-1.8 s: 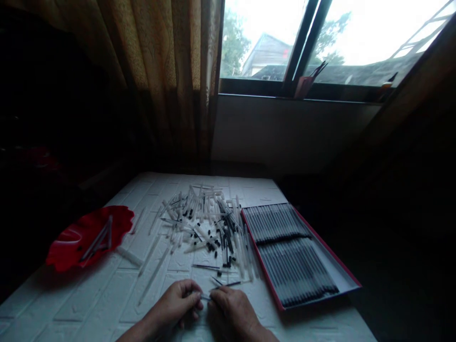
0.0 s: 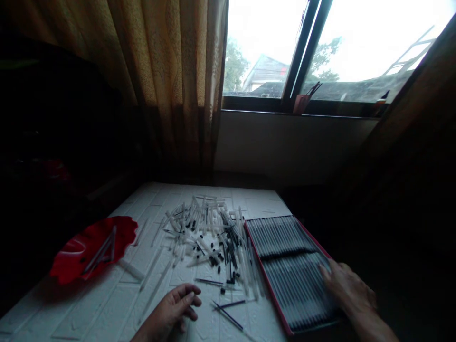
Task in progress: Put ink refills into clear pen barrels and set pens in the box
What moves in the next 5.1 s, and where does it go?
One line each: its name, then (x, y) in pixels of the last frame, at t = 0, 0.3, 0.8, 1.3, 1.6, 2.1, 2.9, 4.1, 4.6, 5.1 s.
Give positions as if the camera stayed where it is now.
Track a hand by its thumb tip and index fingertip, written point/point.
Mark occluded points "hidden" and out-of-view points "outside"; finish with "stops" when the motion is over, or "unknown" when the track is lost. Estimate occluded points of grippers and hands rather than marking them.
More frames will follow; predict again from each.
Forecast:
clear pen barrel: hidden hidden hidden (232, 303) (233, 313) (214, 310) (214, 315) (215, 311) (213, 316) (211, 317)
black ink refill: (209, 282) (209, 282) (209, 282) (209, 282) (216, 282) (197, 267) (208, 290) hidden hidden hidden
left hand: (196, 291)/(198, 292) (189, 268)/(193, 265) (189, 275)/(193, 272) (211, 293)/(214, 289) (208, 279)/(213, 281) (200, 260)/(199, 266) (210, 295)/(214, 298) (202, 298)/(203, 293) (199, 305)/(203, 299) (201, 311)/(206, 304)
right hand: (323, 264)/(326, 268) (285, 273)/(280, 266) (243, 307)/(235, 287) (242, 293)/(235, 297) (243, 300)/(235, 295) (215, 326)/(211, 328) (216, 328)/(210, 326) (225, 327)/(214, 308) (225, 330)/(211, 312) (224, 332)/(211, 315)

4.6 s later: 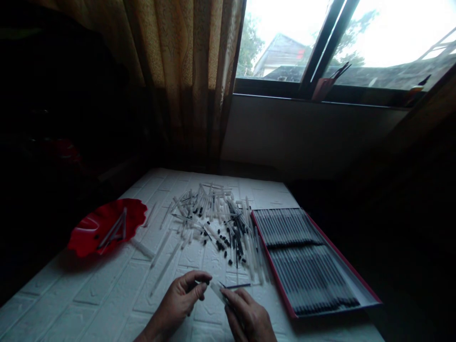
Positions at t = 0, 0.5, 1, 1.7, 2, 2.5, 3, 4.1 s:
clear pen barrel: (220, 294) (218, 296) (217, 298) (215, 296) (217, 297) (216, 297) (214, 293) (213, 284)
left hand: (208, 284)/(210, 280) (210, 290)/(214, 284) (209, 290)/(212, 285) (207, 292)/(208, 288) (208, 291)/(210, 285) (207, 290)/(208, 286) (204, 289)/(206, 284) (194, 279)/(197, 275)
right hand: (231, 308)/(219, 292) (231, 310)/(218, 293) (229, 308)/(218, 297) (227, 302)/(217, 295) (225, 306)/(223, 300) (225, 302)/(224, 298) (226, 298)/(225, 301) (227, 292)/(228, 288)

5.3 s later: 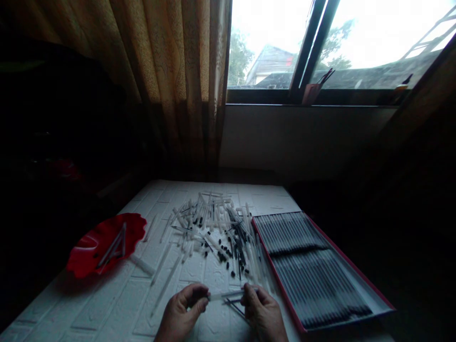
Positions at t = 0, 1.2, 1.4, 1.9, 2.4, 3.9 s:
clear pen barrel: (227, 295) (236, 294) (235, 294) (237, 291) (242, 287) (227, 322)
left hand: (210, 299)/(208, 292) (216, 308)/(214, 305) (212, 302)/(214, 314) (209, 300)/(207, 294) (182, 262)/(184, 258) (223, 320)/(222, 323)
right hand: (246, 283)/(243, 297) (247, 284)/(241, 287) (245, 285)/(240, 288) (248, 281)/(242, 283) (244, 292)/(235, 280) (238, 331)/(231, 333)

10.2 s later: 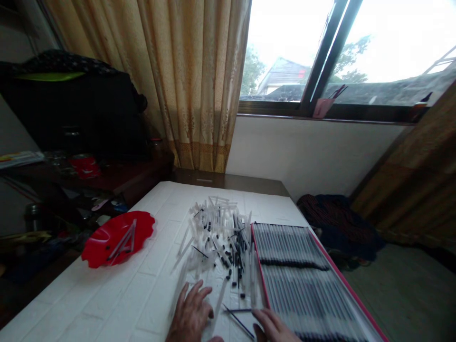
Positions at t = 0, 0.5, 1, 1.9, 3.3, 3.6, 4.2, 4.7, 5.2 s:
black ink refill: (240, 323) (240, 310) (240, 298) (239, 295) hidden hidden hidden hidden hidden
clear pen barrel: (217, 309) (216, 279) (211, 279) (212, 281) (204, 270) (206, 271) (218, 281) (224, 281) (239, 275)
small black pen tip: hidden hidden hidden hidden (230, 279) (231, 271) (229, 265) (237, 268) (256, 271)
left hand: (214, 337)/(208, 316) (202, 285)/(206, 279) (193, 280)/(199, 274) (193, 282)/(199, 275) (203, 284)/(207, 276) (206, 288)/(209, 280) (211, 294)/(216, 284) (215, 293)/(220, 285) (227, 283)/(233, 278)

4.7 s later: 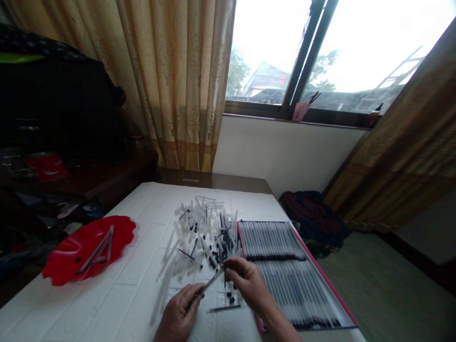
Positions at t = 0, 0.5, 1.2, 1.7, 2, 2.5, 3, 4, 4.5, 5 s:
clear pen barrel: (211, 282) (226, 275) (228, 287) (213, 284) (208, 281) (200, 285) (198, 286) (204, 291) (205, 289) (206, 288)
small black pen tip: (223, 268) (242, 269) (244, 283) hidden hidden hidden hidden hidden hidden hidden
left hand: (201, 296)/(207, 287) (214, 284)/(219, 278) (216, 291)/(220, 287) (203, 291)/(203, 285) (199, 291)/(199, 283) (189, 291)/(190, 286) (183, 292)/(187, 287) (189, 298)/(194, 282) (189, 291)/(188, 284) (188, 287)/(188, 283)
right hand: (223, 271)/(222, 267) (243, 271)/(241, 268) (248, 283)/(242, 280) (229, 277)/(230, 287) (222, 271)/(226, 288) (214, 279)/(215, 291) (217, 286)/(213, 288) (226, 287)/(224, 305) (228, 289)/(225, 302) (228, 290)/(222, 295)

